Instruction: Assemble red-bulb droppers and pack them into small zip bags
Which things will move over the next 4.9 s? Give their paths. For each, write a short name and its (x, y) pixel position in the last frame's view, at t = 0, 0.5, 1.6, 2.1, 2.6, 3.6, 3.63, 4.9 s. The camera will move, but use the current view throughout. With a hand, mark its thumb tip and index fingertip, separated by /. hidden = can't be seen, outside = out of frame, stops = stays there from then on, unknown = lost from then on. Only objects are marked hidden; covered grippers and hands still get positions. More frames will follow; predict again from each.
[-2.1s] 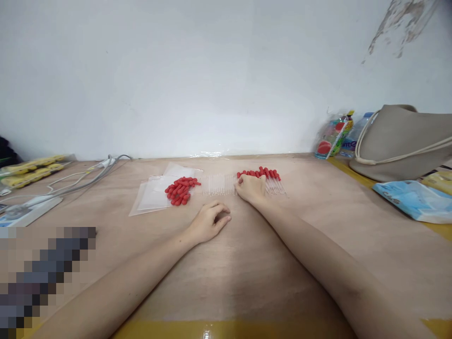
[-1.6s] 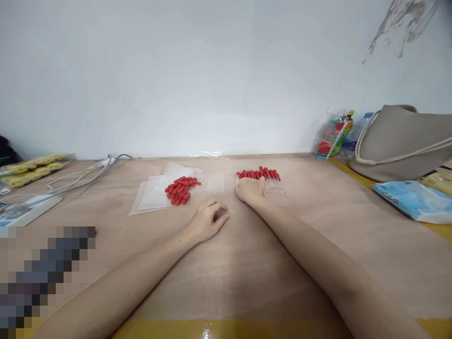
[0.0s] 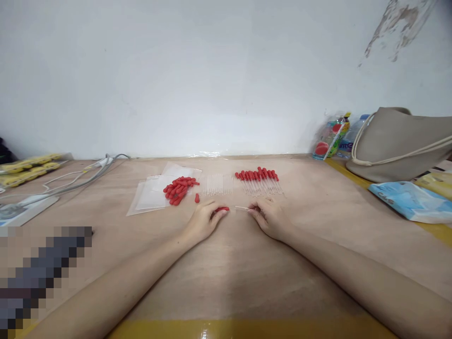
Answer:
clear glass dropper tube: (244, 209) (239, 212) (238, 217) (238, 218) (262, 186) hidden hidden hidden
red rubber bulb: (223, 209) (227, 211) (227, 217) (227, 217) (257, 175) hidden hidden hidden
clear glass dropper tube: hidden hidden hidden hidden hidden (232, 187) (232, 187) (238, 210)
red rubber bulb: (197, 198) (197, 198) (197, 198) (197, 198) (197, 198) (195, 198) (195, 198) (225, 208)
left hand: (225, 210)/(229, 210) (230, 214)/(232, 213) (232, 220)/(233, 218) (231, 221)/(231, 220) (228, 219)/(229, 210) (201, 198)/(196, 197) (200, 198)/(196, 197) (227, 210)/(231, 209)
right hand: (251, 210)/(250, 212) (247, 215)/(243, 215) (243, 215)/(241, 219) (244, 219)/(242, 221) (259, 182)/(260, 187) (236, 185)/(238, 189) (237, 186)/(238, 189) (244, 212)/(245, 213)

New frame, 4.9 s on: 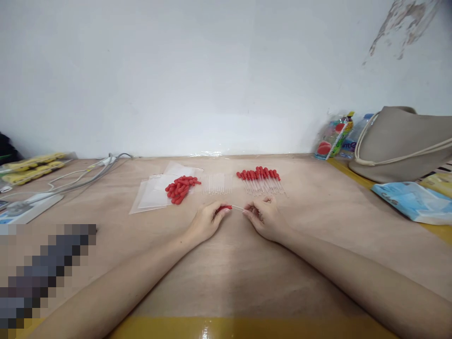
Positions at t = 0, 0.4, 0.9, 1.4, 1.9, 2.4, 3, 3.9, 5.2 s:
clear glass dropper tube: (239, 209) (241, 212) (240, 211) (240, 216) (238, 217) (248, 187) hidden hidden hidden
red rubber bulb: (226, 207) (230, 208) (227, 209) (230, 217) (229, 218) (244, 175) (243, 174) hidden hidden
clear glass dropper tube: hidden hidden hidden hidden hidden hidden hidden (234, 187) (242, 203)
pile of red rubber bulbs: (182, 189) (182, 189) (182, 189) (182, 189) (182, 189) (182, 189) (182, 189) (186, 186) (195, 190)
stack of small clear zip bags: (159, 191) (159, 191) (159, 191) (159, 191) (159, 191) (159, 191) (159, 191) (159, 192) (170, 188)
left hand: (228, 209)/(232, 208) (231, 211)/(234, 211) (231, 213)/(233, 212) (234, 219)/(236, 218) (232, 220)/(236, 217) (224, 214)/(227, 210) (224, 215)/(228, 210) (186, 184)/(183, 178) (204, 180)/(207, 180)
right hand: (245, 212)/(246, 213) (245, 213)/(242, 214) (246, 213)/(245, 216) (246, 215)/(244, 219) (242, 215)/(246, 224) (248, 182)/(251, 190) (242, 178)/(245, 185) (235, 187)/(236, 192) (250, 208)/(248, 209)

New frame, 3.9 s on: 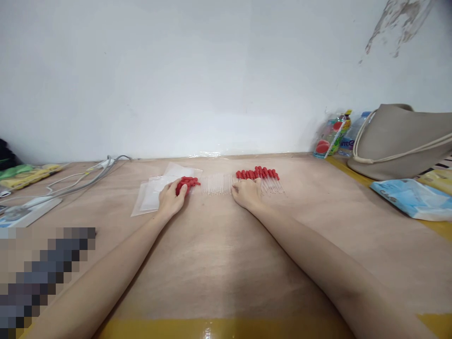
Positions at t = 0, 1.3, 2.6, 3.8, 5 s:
clear glass dropper tube: (233, 187) (241, 203) (234, 205) (234, 214) (233, 215)
red rubber bulb: hidden hidden (217, 208) (221, 216) (225, 215)
pile of red rubber bulbs: (185, 186) (194, 191) stops
stack of small clear zip bags: (158, 193) (169, 189) (168, 194) stops
left hand: (185, 185)/(182, 179) (204, 181)/(206, 181) (221, 210)/(221, 210) (227, 218)/(227, 217) (229, 220)/(230, 216)
right hand: (234, 187)/(236, 192) (249, 207)/(248, 209) (249, 207)/(240, 205) (241, 213)/(241, 216) (238, 217)/(234, 219)

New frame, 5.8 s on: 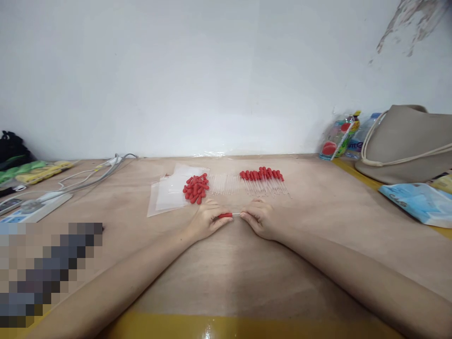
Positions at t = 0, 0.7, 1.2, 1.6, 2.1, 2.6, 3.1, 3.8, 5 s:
clear glass dropper tube: (237, 215) (240, 212) (252, 185) (251, 186) hidden hidden hidden hidden hidden
red rubber bulb: (225, 216) (228, 212) (248, 174) (248, 173) hidden hidden hidden hidden hidden
clear glass dropper tube: hidden hidden hidden hidden (240, 186) (245, 199) (248, 197) (240, 204) (241, 217)
red rubber bulb: hidden hidden hidden hidden hidden hidden (195, 192) (224, 204) (228, 218)
left hand: (233, 219)/(232, 216) (231, 216)/(231, 208) (228, 214)/(232, 208) (228, 215)/(232, 208) (210, 197)/(209, 195) (199, 187)/(193, 188) (201, 190)/(201, 188) (225, 207)/(228, 205) (234, 221)/(235, 219)
right hand: (243, 215)/(241, 218) (243, 213)/(246, 216) (253, 178)/(256, 186) (248, 176)/(254, 181) (242, 185)/(243, 190) (251, 207)/(252, 204) (256, 200)/(256, 203) (255, 208)/(245, 206) (248, 215)/(249, 220)

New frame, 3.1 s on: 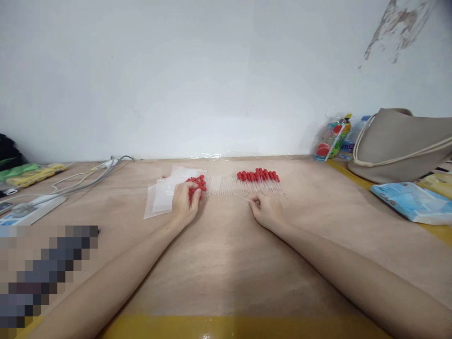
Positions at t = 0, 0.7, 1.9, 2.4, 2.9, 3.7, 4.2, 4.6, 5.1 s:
clear glass dropper tube: (244, 198) (236, 205) (238, 217) (237, 219) (246, 213) (245, 187) hidden hidden hidden
red rubber bulb: (192, 193) (221, 205) (225, 219) (225, 219) (233, 213) (243, 175) hidden hidden hidden
clear glass dropper tube: hidden hidden hidden hidden hidden hidden (236, 186) (245, 206) (250, 205)
left hand: (198, 191)/(198, 189) (222, 208)/(225, 206) (231, 222)/(232, 220) (231, 223)/(232, 221) (229, 219)/(232, 210) (227, 216)/(229, 214) (201, 198)/(195, 198) (201, 199)/(196, 197) (201, 202)/(202, 198)
right hand: (252, 201)/(253, 203) (251, 208)/(242, 207) (245, 216)/(246, 220) (241, 217)/(247, 226) (251, 211)/(257, 220) (244, 180)/(248, 185) (239, 187)/(240, 192) (250, 211)/(255, 215) (255, 208)/(258, 212)

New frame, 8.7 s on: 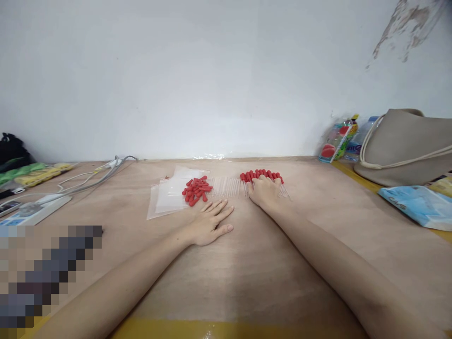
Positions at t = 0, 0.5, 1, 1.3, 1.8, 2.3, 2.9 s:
clear glass dropper tube: hidden (238, 189) (248, 206) (244, 214) (244, 209) (239, 210) (239, 215)
red rubber bulb: hidden hidden hidden (208, 196) (225, 208) (229, 209) (232, 216)
right hand: (251, 182)/(253, 184) (238, 192)/(241, 196) (252, 210)/(252, 209) (245, 212)/(249, 209) (249, 208)/(249, 211) (244, 211)/(241, 211) (244, 213)/(241, 214)

